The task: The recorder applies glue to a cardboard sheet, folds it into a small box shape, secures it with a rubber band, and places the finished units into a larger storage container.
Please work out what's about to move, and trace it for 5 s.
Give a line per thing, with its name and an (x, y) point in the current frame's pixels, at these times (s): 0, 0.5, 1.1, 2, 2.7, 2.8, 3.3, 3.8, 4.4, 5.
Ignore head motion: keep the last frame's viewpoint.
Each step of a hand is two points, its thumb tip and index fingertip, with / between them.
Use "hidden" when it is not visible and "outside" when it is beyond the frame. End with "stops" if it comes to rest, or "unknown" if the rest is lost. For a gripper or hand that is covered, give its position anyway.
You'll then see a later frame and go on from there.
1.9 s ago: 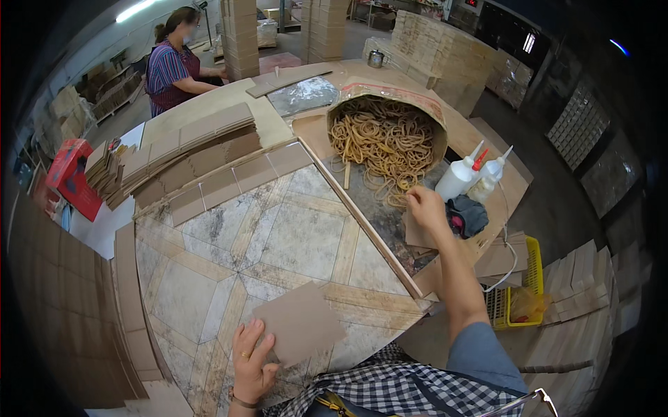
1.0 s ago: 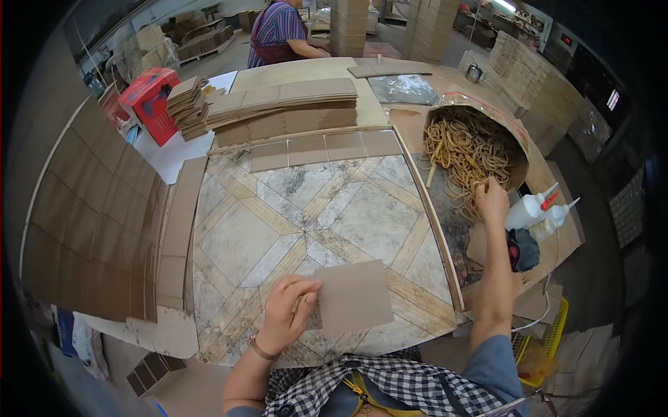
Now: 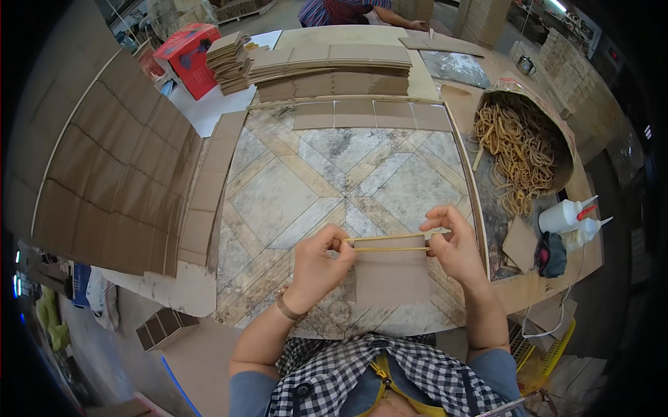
open brown cardboard box: (391, 272) (388, 278) (386, 291) (394, 280) (392, 263) (392, 264) (391, 283) (402, 266) stops
yellow rubber band: (388, 244) (388, 255) (387, 280) (358, 278) (384, 298) (385, 294) (390, 275) hidden hidden hidden
yellow rubber band: (340, 313) (340, 313) (340, 313) (340, 313) (340, 313) (340, 313) (340, 313) (340, 312) (397, 317) (401, 295)
left hand: (348, 242)/(347, 241) (353, 248)/(351, 253) (350, 258)/(359, 233) (358, 274)/(364, 243) (346, 281)/(359, 225) (346, 292)/(358, 226) (350, 287)/(355, 239) (339, 312)/(339, 293) (379, 327)/(382, 324) (346, 293)/(358, 251)
right hand: (436, 235)/(431, 219) (414, 247)/(412, 236) (421, 260)/(419, 237) (431, 301)/(433, 241) (421, 310)/(426, 238) (421, 308)/(427, 238) (422, 285)/(437, 243) (455, 223)/(451, 224) (386, 329)/(391, 311) (449, 289)/(452, 259)

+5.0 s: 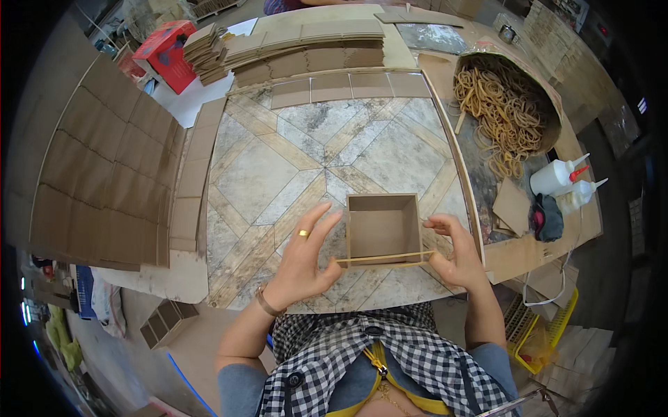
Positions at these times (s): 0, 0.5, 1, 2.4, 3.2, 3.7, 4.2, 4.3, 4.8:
open brown cardboard box: (383, 229) (383, 231) (381, 241) (186, 351) (194, 299) stops
yellow rubber band: (384, 259) (383, 244) (338, 238) hidden hidden hidden hidden hidden hidden
left hand: (330, 262)/(336, 217) (343, 254)/(347, 194) (341, 213)/(349, 187) (205, 357)/(198, 353) (210, 286)/(209, 289) (213, 293)/(205, 291) (184, 308)/(172, 307) (178, 315)/(166, 316) (259, 308)/(256, 303)
right hand: (438, 253)/(437, 220) (427, 234)/(418, 191) (417, 204)/(406, 201) (279, 279)/(279, 279) (297, 281)/(296, 280) (296, 282)/(297, 280) (296, 283)/(298, 281) (297, 283)/(299, 281) (300, 281)/(303, 277)

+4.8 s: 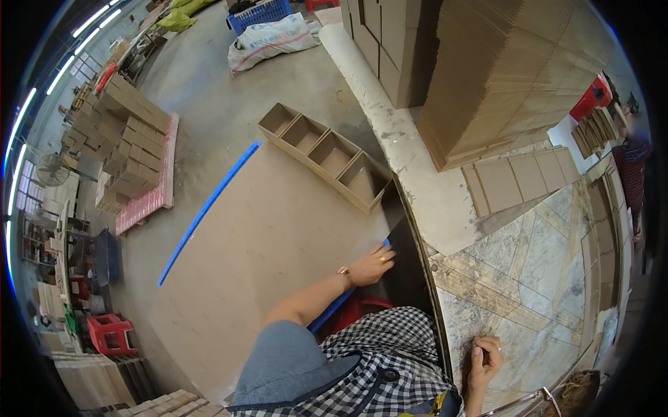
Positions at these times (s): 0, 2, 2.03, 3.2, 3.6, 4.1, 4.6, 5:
four-panel folding cardboard strip: (591, 284) (591, 284) (591, 284) (586, 293) (589, 291) (562, 293) (488, 363) (482, 358)
small square cardboard piece: hidden hidden hidden outside outside (529, 405) (542, 360) (522, 347)
left hand: (382, 263)/(386, 259) (368, 197)/(365, 186) (371, 191)/(367, 178) (572, 246)/(584, 234) (589, 235)/(579, 232) (546, 217)/(546, 218) (447, 307)/(448, 307) (448, 304)/(445, 312)
right hand: (476, 347)/(476, 344) (465, 356)/(469, 349) (465, 355)/(469, 349) outside outside (512, 412)/(519, 410) (529, 370)/(534, 364) (501, 358)/(509, 352)

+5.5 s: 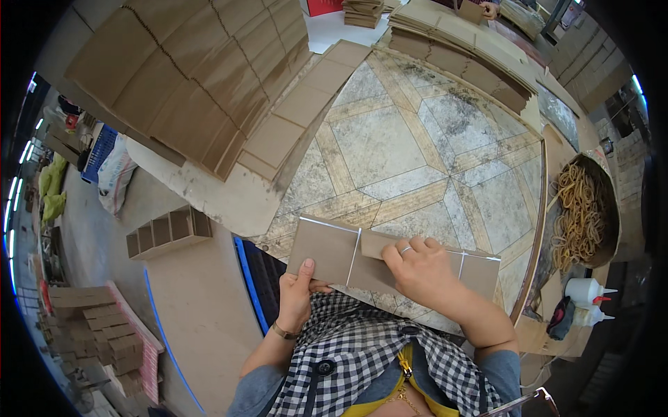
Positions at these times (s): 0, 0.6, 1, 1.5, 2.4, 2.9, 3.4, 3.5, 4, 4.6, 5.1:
four-panel folding cardboard strip: (397, 273) (406, 275) (408, 278) (431, 293) (480, 278) (464, 269) stops
small square cardboard piece: (380, 246) (381, 233) (381, 235) (411, 253) (467, 245) hidden hidden hidden hidden hidden hidden
yellow rubber band: hidden hidden hidden hidden hidden hidden (557, 260) (554, 254) (566, 244) (471, 231) (476, 248)
left hand: (308, 260)/(325, 266) (352, 277)/(345, 243) (356, 280)/(355, 244) (365, 278)/(376, 248) (427, 277)/(437, 242) (429, 313)/(444, 263) (430, 310)/(440, 265) (432, 305)/(440, 261) (439, 261)/(446, 239) (465, 250)/(465, 228) (440, 227)/(446, 220)
right hand: (398, 267)/(396, 257) (404, 245)/(400, 233) (397, 244)/(397, 229) (451, 348)/(449, 344) (469, 307)/(499, 288) (441, 303)/(464, 278) (560, 267)/(562, 266) (552, 263)/(554, 261) (567, 244)/(566, 246) (484, 232)/(485, 227) (515, 257)/(514, 247)

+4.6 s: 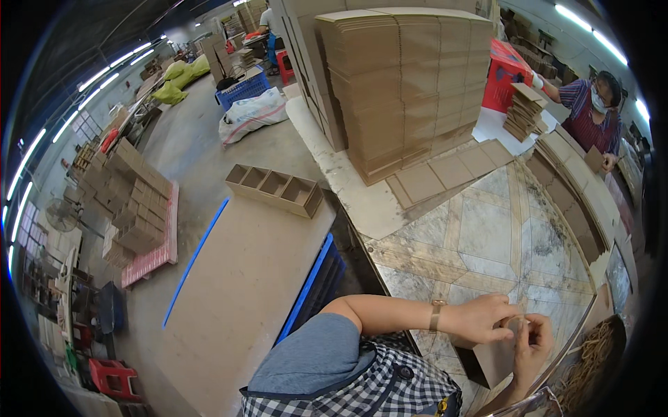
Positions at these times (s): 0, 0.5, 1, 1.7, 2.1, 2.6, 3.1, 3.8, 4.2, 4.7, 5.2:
four-panel folding cardboard strip: (491, 358) (491, 358) (489, 353) (501, 350) (491, 351) (504, 346) (502, 346) (525, 320) stops
small square cardboard piece: hidden hidden hidden (491, 348) (480, 352) (493, 347) (497, 336) (503, 317) (499, 330) stops
yellow rubber band: (519, 319) (512, 339) (498, 342) (493, 350) (463, 331) (483, 325) (497, 305) (478, 333) hidden hidden hidden
yellow rubber band: hidden hidden hidden hidden hidden hidden hidden (555, 404) (556, 400) (520, 345) (488, 345)
left hand: (508, 330)/(516, 316) (500, 306)/(506, 305) (494, 311)/(498, 319) (485, 321)/(513, 308) (487, 318)/(502, 313) (470, 345)/(506, 303) (487, 314)/(482, 318) (482, 306)/(495, 282) (474, 316)/(493, 284) (518, 351)/(537, 340) (471, 307)/(508, 284)
right hand: (526, 325)/(528, 322) (530, 367)/(534, 359) (515, 362)/(512, 355) (510, 367)/(528, 349) (506, 360)/(515, 347) (476, 372)/(509, 359) (530, 341)/(523, 340) (547, 404)/(547, 406) (558, 401)/(557, 403) (530, 353)/(535, 349) (502, 375)/(524, 356)

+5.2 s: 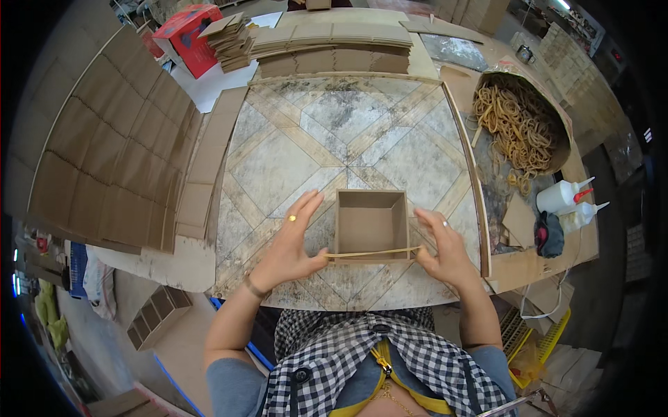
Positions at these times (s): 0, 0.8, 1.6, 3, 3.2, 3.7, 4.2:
four-panel folding cardboard strip: (372, 226) (369, 228) (234, 325) (155, 357) (152, 356) (154, 358) (157, 358)
left hand: (319, 249)/(321, 200) (333, 226)/(339, 195) (279, 320)/(265, 288) (158, 351)/(160, 351) (152, 344)/(149, 345) (150, 336)/(148, 335) (153, 336)/(152, 334)
right hand: (426, 246)/(422, 214) (410, 221)/(403, 190) (266, 312)/(252, 279) (252, 296)/(231, 280) (253, 296)/(232, 280) (255, 294)/(231, 280) (259, 296)/(236, 280)

